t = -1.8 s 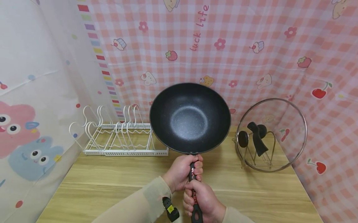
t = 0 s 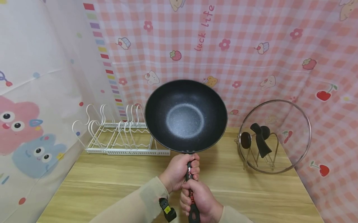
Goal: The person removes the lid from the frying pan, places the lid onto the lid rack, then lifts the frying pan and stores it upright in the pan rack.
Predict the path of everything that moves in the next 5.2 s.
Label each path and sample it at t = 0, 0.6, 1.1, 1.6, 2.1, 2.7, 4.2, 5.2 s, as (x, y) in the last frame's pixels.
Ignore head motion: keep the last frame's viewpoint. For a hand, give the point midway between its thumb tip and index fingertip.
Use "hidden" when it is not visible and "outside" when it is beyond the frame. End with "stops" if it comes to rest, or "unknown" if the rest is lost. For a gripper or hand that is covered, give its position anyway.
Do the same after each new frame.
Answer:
black frying pan: (186, 119) (182, 119) (180, 118) (177, 118) (174, 117) (172, 117) (163, 115) (157, 115)
left hand: (195, 155) (192, 155) (190, 155) (187, 155) (185, 154) (183, 154) (178, 153) (175, 153)
right hand: (186, 187) (183, 187) (181, 187) (178, 187) (176, 187) (171, 186) (165, 188) (164, 188)

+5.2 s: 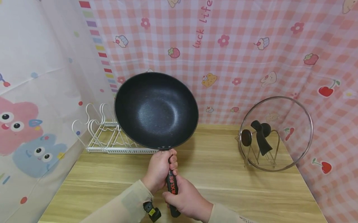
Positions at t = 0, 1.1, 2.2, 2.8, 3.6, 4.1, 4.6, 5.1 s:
black frying pan: (156, 113) (152, 112) (144, 110) (141, 108) (137, 106) (134, 105) (132, 103) (131, 103)
left hand: (174, 151) (171, 151) (167, 149) (166, 148) (163, 147) (162, 146) (161, 145) (158, 145)
right hand: (164, 186) (163, 187) (161, 186) (161, 185) (158, 180) (158, 176) (158, 175) (155, 176)

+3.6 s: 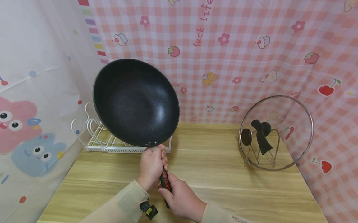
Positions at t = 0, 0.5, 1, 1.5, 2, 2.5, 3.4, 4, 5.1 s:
black frying pan: (136, 105) (134, 104) (132, 102) (130, 102) (127, 102) (124, 101) (118, 102) (114, 102) (114, 101)
left hand: (163, 146) (162, 145) (160, 144) (158, 145) (155, 146) (152, 147) (146, 148) (144, 148) (143, 148)
right hand: (158, 179) (158, 176) (158, 174) (155, 175) (150, 177) (146, 178) (141, 181) stops

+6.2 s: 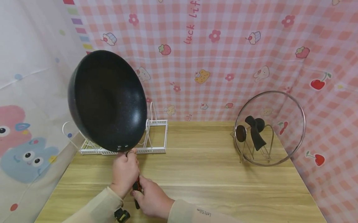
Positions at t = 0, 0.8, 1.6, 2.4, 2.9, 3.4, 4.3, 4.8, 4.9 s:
black frying pan: (107, 104) (113, 107) (117, 109) (120, 111) (123, 112) (124, 113) (127, 116) stops
left hand: (137, 150) (138, 152) (140, 152) (141, 152) (143, 153) (143, 154) (145, 156) stops
right hand: (133, 181) (134, 180) (136, 182) (137, 183) (137, 184) (137, 185) (140, 188) stops

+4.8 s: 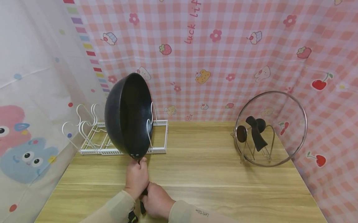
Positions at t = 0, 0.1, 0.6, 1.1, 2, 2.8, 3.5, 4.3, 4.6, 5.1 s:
black frying pan: (129, 118) (129, 118) (130, 120) (131, 121) (134, 123) stops
right hand: (141, 190) (141, 190) (142, 190) (142, 191) (142, 192) (142, 192) (141, 192) (143, 194) (145, 193) (161, 171)

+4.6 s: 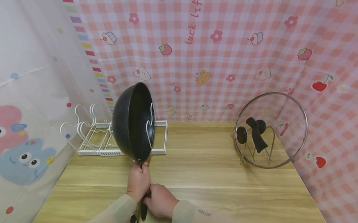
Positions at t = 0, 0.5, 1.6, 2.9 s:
right hand: (144, 194) (161, 172) (195, 156) (204, 151)

